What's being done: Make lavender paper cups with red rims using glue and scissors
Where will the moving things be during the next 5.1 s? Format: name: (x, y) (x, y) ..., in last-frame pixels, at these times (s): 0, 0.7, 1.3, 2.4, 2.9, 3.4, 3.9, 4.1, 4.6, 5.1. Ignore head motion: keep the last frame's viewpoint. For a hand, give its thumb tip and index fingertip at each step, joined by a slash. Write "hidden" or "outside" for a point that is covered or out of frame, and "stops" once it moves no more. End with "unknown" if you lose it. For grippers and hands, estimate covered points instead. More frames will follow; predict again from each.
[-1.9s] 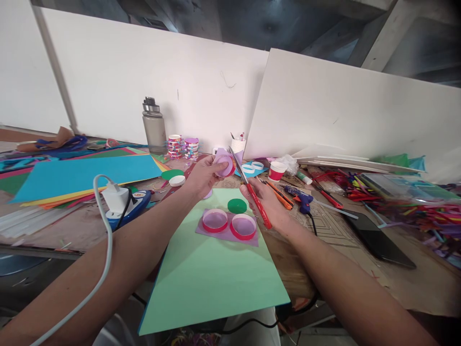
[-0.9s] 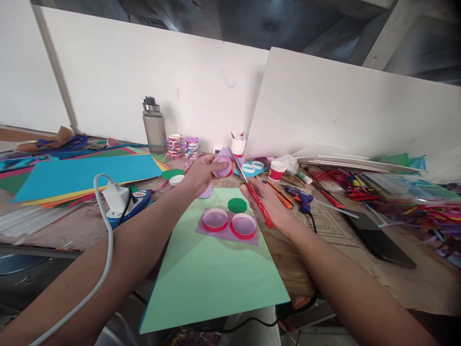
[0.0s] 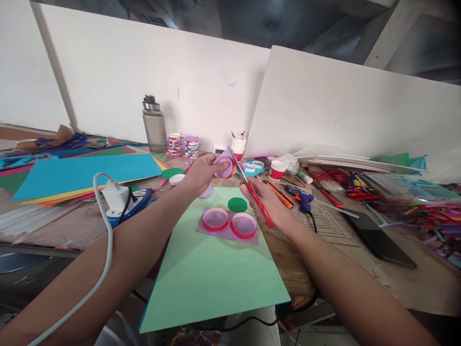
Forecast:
left hand: (236, 166)/(228, 162) (235, 162)/(228, 162) (236, 162)/(230, 161) (235, 162)/(228, 161) (235, 162)/(226, 160) (237, 162)/(230, 161) (236, 162)/(229, 160) (235, 160)/(229, 158) (231, 158)/(224, 156) (237, 162)/(232, 159)

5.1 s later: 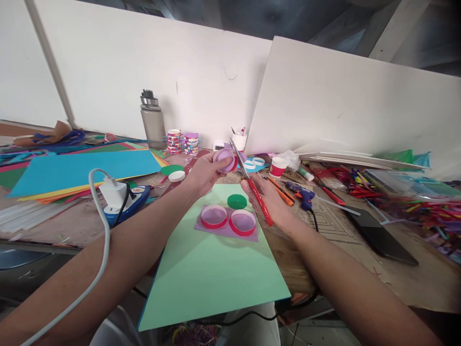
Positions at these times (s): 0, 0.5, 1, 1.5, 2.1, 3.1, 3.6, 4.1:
lavender paper cup with red rim: (227, 161) (225, 159) (222, 159) (221, 157) (222, 159) (218, 157) (217, 161) (220, 162)
left hand: (237, 158)/(232, 155) (236, 158)/(231, 156) (233, 156)/(229, 156) (232, 155)/(227, 153) (235, 158)/(228, 156) (233, 158)/(225, 156) (231, 162)/(224, 157) (229, 163)/(225, 158)
right hand: (237, 183)/(247, 191) (236, 185)/(247, 192) (236, 185)/(247, 194) (236, 185)/(245, 194) (238, 185)/(245, 192) (235, 187)/(246, 195) (234, 187)/(247, 197) (257, 191)/(259, 189)

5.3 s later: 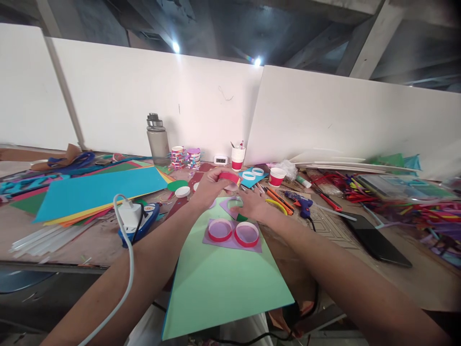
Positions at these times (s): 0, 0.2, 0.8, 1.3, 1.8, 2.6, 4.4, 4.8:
lavender paper cup with red rim: (229, 180) (228, 179) (225, 178) (219, 173) (214, 174) (216, 167) (223, 162) (225, 166)
blue hot glue gun: (302, 203) (302, 203) (302, 203) (302, 203) (302, 203) (302, 203) (309, 195) (298, 170)
left hand: (234, 182)/(236, 177) (234, 183)/(237, 178) (233, 175)/(231, 168) (221, 173)/(220, 166) (215, 169)/(214, 166) (211, 160)/(216, 157) (214, 159)/(223, 151) (217, 163)/(229, 158)
right hand: (231, 208)/(237, 195) (228, 207)/(234, 195) (231, 199)/(233, 195) (237, 199)/(232, 195) (242, 196)/(238, 199) (255, 223)/(252, 225) (306, 203)/(309, 201) (285, 188)/(289, 181)

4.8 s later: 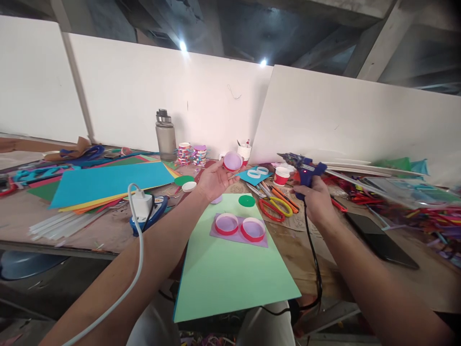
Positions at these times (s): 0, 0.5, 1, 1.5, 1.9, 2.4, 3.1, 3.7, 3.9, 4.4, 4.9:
lavender paper cup with red rim: (232, 161) (234, 163) (243, 168) (245, 170) (245, 171) (245, 171) (246, 171) (242, 165) (242, 165) (242, 161) (243, 161)
blue hot glue gun: (305, 168) (267, 171) (269, 173) (269, 173) (267, 175) stops
left hand: (225, 158)/(236, 154) (226, 160)/(234, 157) (236, 162)/(242, 165) (241, 164)/(245, 166) (242, 163)/(245, 168) (242, 163)/(245, 169) (243, 163)/(244, 169) (237, 160)/(240, 167) (236, 161)/(241, 166) (242, 164)/(241, 161) (244, 167)/(241, 159)
right hand: (292, 185)/(296, 178) (258, 184)/(257, 180) (261, 185)/(262, 181) (261, 185)/(263, 182) (259, 188)/(261, 184) (260, 188)/(261, 183) (261, 187)/(263, 186) (260, 189)/(261, 187) stops

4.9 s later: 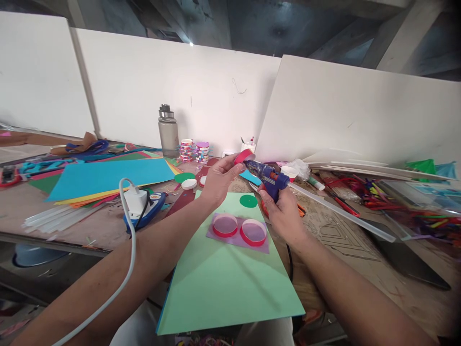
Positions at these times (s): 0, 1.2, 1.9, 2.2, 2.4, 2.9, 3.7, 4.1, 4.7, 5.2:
lavender paper cup with red rim: (244, 158) (247, 167) stops
left hand: (246, 164)/(243, 155) (245, 162)/(242, 169) (244, 160)/(243, 167) (243, 158)/(241, 167) (244, 159)/(243, 167) (241, 156)/(242, 165) (243, 157)/(241, 166) stops

